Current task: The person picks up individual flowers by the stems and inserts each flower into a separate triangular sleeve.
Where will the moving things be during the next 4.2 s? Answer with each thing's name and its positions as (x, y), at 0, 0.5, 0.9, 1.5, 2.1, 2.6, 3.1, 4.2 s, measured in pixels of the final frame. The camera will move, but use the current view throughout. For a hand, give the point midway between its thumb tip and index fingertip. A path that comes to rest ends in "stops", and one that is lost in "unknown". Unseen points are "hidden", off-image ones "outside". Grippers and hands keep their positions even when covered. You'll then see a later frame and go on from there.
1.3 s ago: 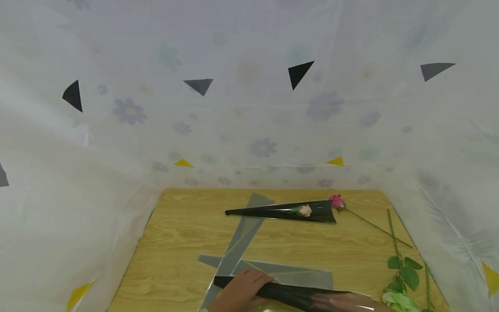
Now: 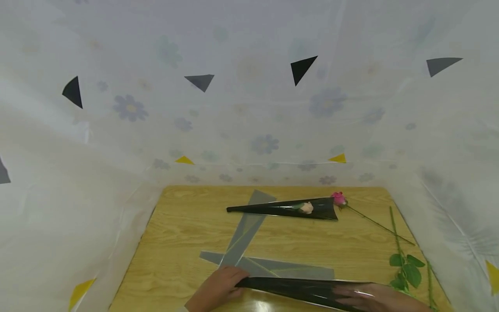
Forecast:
black triangular sleeve: (308, 291) (313, 294) (312, 293) (312, 294) (311, 296) (300, 294) (278, 296) (249, 284)
left hand: (248, 282) (246, 285) (249, 284) (239, 286) (241, 285) (262, 287) (289, 299) (270, 285)
right hand: (349, 287) (349, 294) (344, 294) (354, 292) (352, 293) (333, 294) (314, 298) (317, 270)

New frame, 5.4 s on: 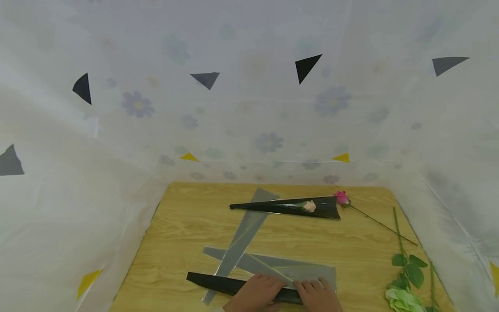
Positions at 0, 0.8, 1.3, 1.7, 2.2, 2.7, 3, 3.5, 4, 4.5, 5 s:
black triangular sleeve: (261, 290) (269, 288) (269, 283) (268, 283) (273, 280) (266, 273) (269, 273) (276, 270) (288, 286) (292, 291) (299, 292)
left hand: (287, 295) (286, 297) (277, 283) (279, 285) (276, 281) (274, 272) (276, 272) (271, 272) (280, 282) (279, 287) (261, 283)
right hand: (296, 295) (306, 292) (317, 284) (325, 279) (329, 275) (326, 266) (326, 271) (334, 262) (327, 284) (316, 288) (325, 288)

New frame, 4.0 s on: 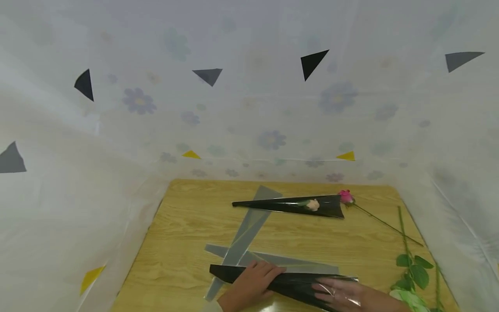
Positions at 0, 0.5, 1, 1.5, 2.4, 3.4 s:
black triangular sleeve: (290, 285) (294, 290) (301, 291) (300, 289) (280, 279) hidden
left hand: (282, 281) (281, 285) (263, 282) (250, 275) (287, 280) unknown
right hand: (330, 284) (318, 288) (328, 288) (337, 287) (308, 278) unknown

